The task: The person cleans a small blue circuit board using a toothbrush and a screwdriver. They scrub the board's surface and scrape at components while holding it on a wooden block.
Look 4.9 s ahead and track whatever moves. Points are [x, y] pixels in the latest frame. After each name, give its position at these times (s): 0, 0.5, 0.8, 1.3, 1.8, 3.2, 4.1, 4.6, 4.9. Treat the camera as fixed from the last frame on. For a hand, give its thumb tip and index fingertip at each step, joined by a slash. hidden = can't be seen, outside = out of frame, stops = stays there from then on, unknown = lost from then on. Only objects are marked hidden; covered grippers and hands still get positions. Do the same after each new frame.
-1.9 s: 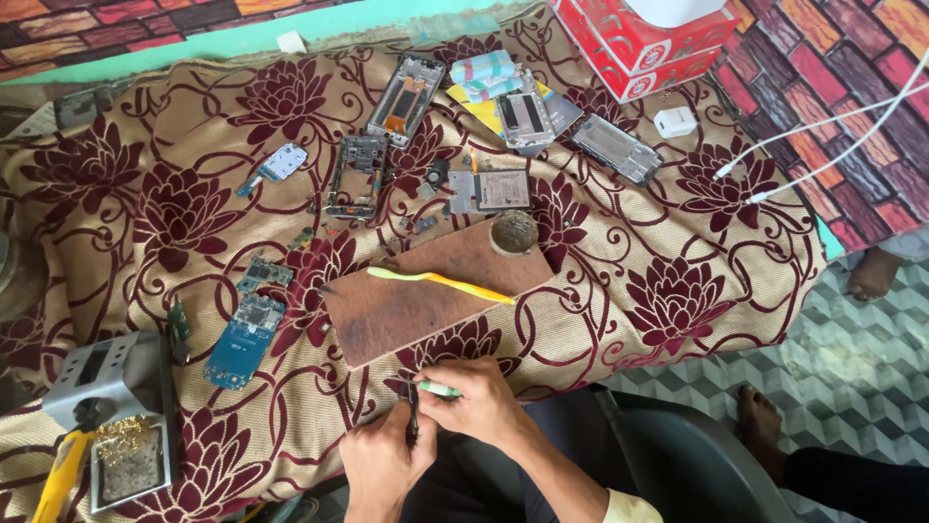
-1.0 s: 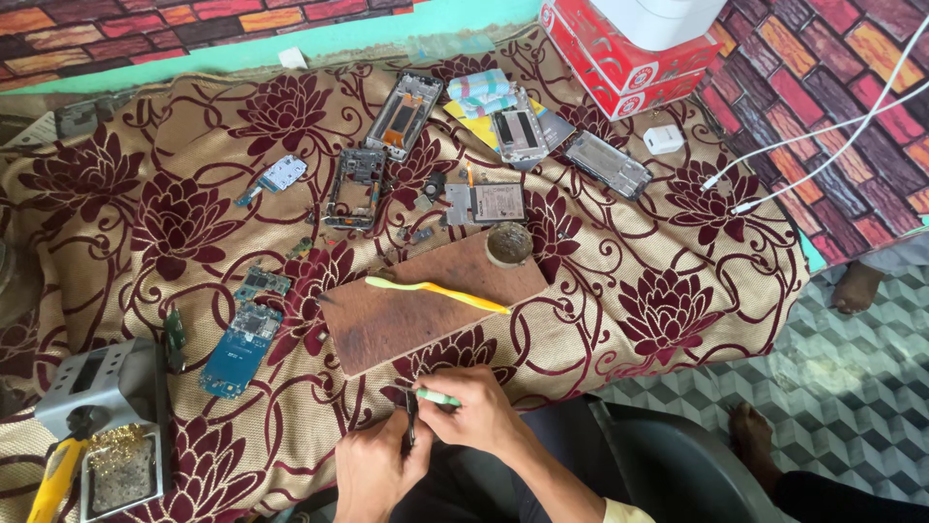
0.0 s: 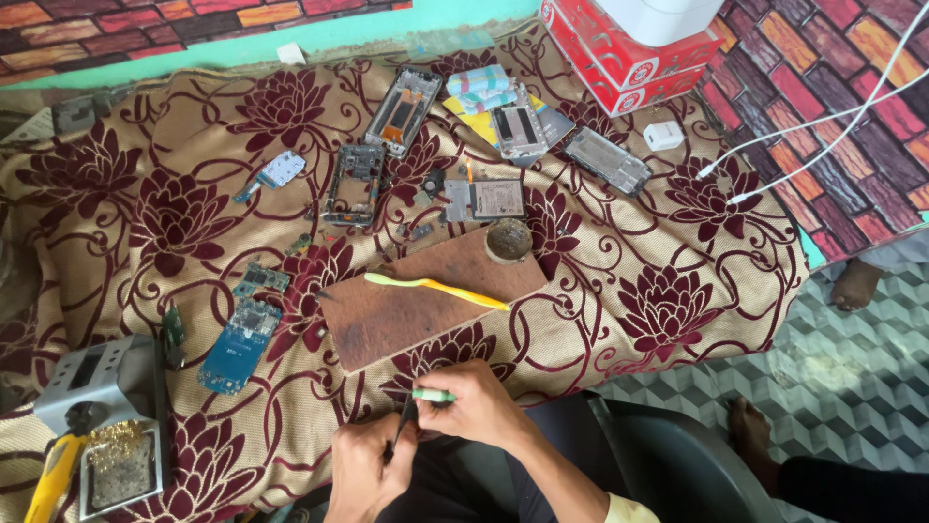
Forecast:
green-handled screwdriver: [428, 395] [448, 379] [446, 387] [443, 397] [431, 408] [431, 390] stops
left hand: [409, 422]/[397, 439] [394, 419]/[391, 439] [390, 417]/[385, 433] [393, 412]/[385, 438] [392, 417]/[394, 429] [393, 416]/[394, 439] [386, 415]/[396, 440] stops
right hand: [418, 403]/[419, 392] [431, 385]/[426, 379] [431, 397]/[427, 388] [422, 407]/[423, 396] [416, 421]/[415, 412] [418, 416]/[435, 408] [424, 420]/[430, 413] [419, 409]/[431, 403] [418, 411]/[429, 405]

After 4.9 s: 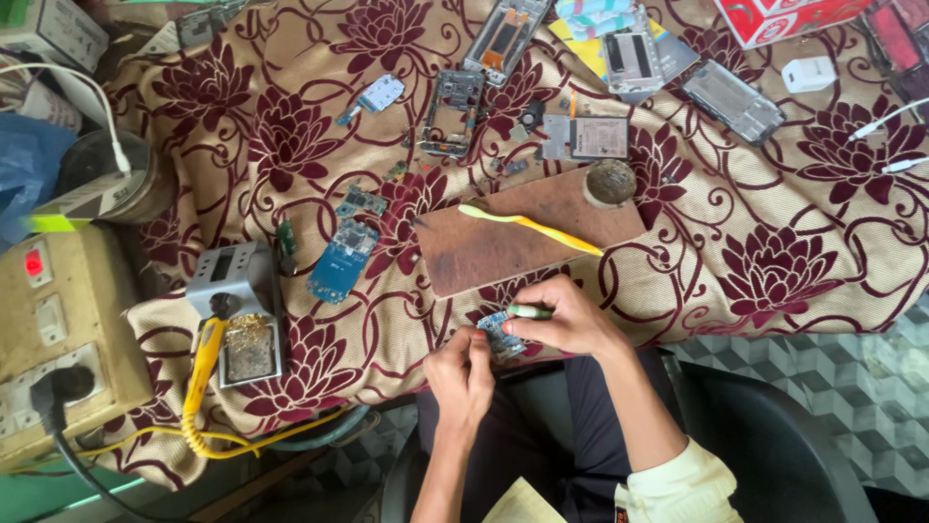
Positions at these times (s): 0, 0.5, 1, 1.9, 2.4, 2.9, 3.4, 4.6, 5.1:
small blue circuit board: [501, 334] [502, 329] [517, 324] [505, 316] [504, 318] [504, 303] [468, 282] [447, 303] [446, 303]
green-handled screwdriver: [525, 311] [529, 309] [543, 305] [540, 304] [535, 314] [538, 295] [526, 279] [523, 299] [518, 302]
left hand: [478, 330]/[484, 343] [484, 330]/[481, 325] [470, 331]/[472, 329] [491, 315]/[483, 312] [491, 309]/[486, 299] [522, 323]/[484, 287] [482, 306]/[462, 275] [446, 300]/[436, 288] [446, 301]/[432, 295]
right hand: [512, 331]/[523, 328] [514, 329]/[526, 325] [529, 325]/[532, 322] [523, 319]/[531, 315] [519, 328]/[530, 326] [519, 301]/[527, 309] [532, 288]/[527, 275] [514, 302]/[511, 292] [509, 306]/[506, 296]

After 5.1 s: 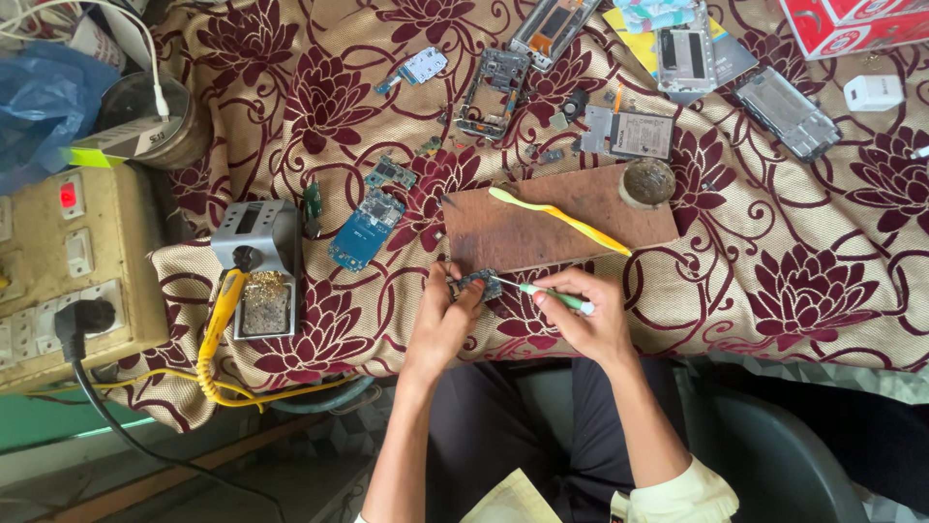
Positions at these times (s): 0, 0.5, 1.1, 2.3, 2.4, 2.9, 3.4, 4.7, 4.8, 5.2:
small blue circuit board: [476, 286] [476, 287] [478, 290] [488, 293] [487, 293] [488, 296] [488, 295] [485, 291] [485, 291] [500, 288]
green-handled screwdriver: [549, 293] [548, 296] [547, 303] [522, 318] [522, 318] [512, 324] [505, 318] [523, 285] [528, 278] [524, 290]
left hand: [477, 284]/[462, 277] [475, 285]/[462, 281] [475, 286]/[462, 280] [485, 291]/[474, 285] [483, 290]/[472, 289] [482, 292]/[471, 295] [479, 286]/[471, 287] [493, 288]/[478, 277] [488, 291]/[479, 273] [501, 298]/[486, 266]
right hand: [539, 297]/[537, 286] [539, 298]/[537, 287] [540, 302]/[536, 291] [527, 326]/[526, 312] [529, 329]/[528, 319] [511, 333]/[517, 325] [505, 321]/[502, 324] [531, 287]/[519, 267] [535, 285]/[526, 266] [532, 307]/[526, 277]

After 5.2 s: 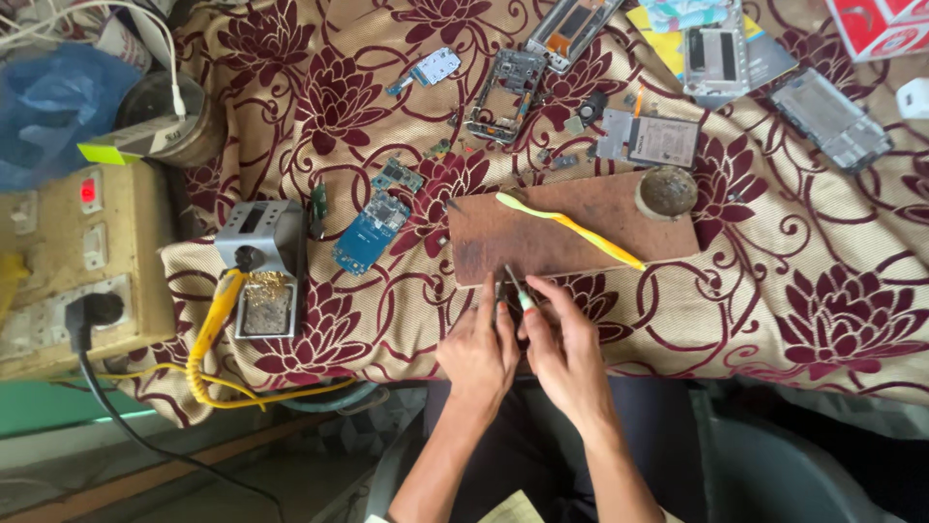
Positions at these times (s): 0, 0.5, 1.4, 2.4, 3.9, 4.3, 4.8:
green-handled screwdriver: [525, 301] [515, 302] [489, 304] [527, 320] [522, 314] stops
left hand: [502, 308]/[488, 275] [519, 311]/[487, 264] [503, 318]/[487, 285] [489, 295]/[495, 323] [514, 313]/[480, 242] [517, 309]/[478, 247] [508, 305]/[491, 258]
right hand: [532, 319]/[528, 288] [522, 317]/[516, 279] [491, 333]/[503, 286] [510, 319]/[520, 312] [527, 327]/[520, 296] [521, 322]/[532, 329] [524, 324]/[534, 327]

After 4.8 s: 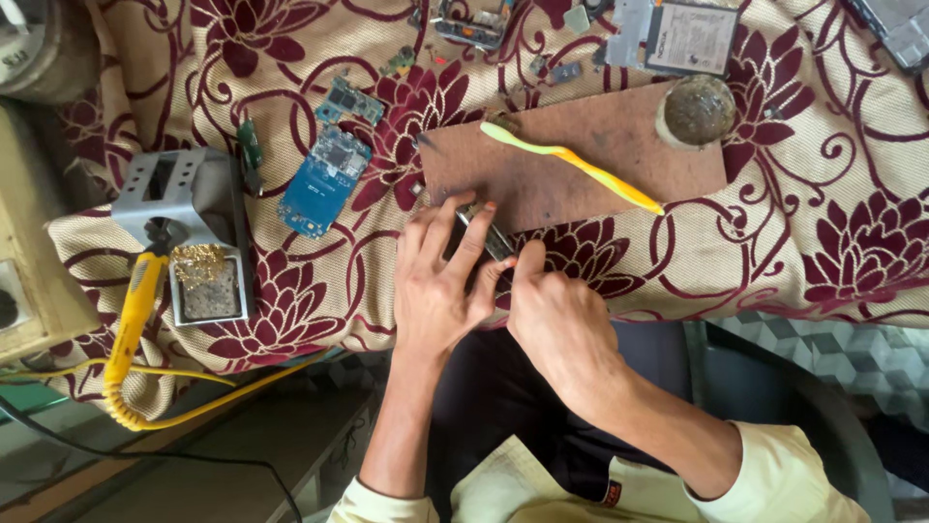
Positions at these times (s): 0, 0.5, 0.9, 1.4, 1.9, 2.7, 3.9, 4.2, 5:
small blue circuit board: [486, 235] [490, 241] [484, 228] [476, 232] [451, 223] [449, 226] [474, 247] stops
green-handled screwdriver: [518, 261] [548, 238] [562, 249] [585, 255] [569, 238] [567, 255] stops
left hand: [509, 259]/[487, 204] [511, 261]/[480, 212] [501, 259]/[481, 212] [499, 243]/[463, 242] [441, 223]/[426, 208] [446, 224]/[444, 200] [479, 244]/[474, 221] stops
right hand: [527, 275]/[539, 279] [548, 266]/[559, 265] [553, 261]/[573, 269] [561, 260]/[580, 269] [582, 237]/[568, 262] [571, 265]/[563, 265] [562, 262]/[552, 231] [560, 267]/[549, 237] [564, 269]/[559, 239]

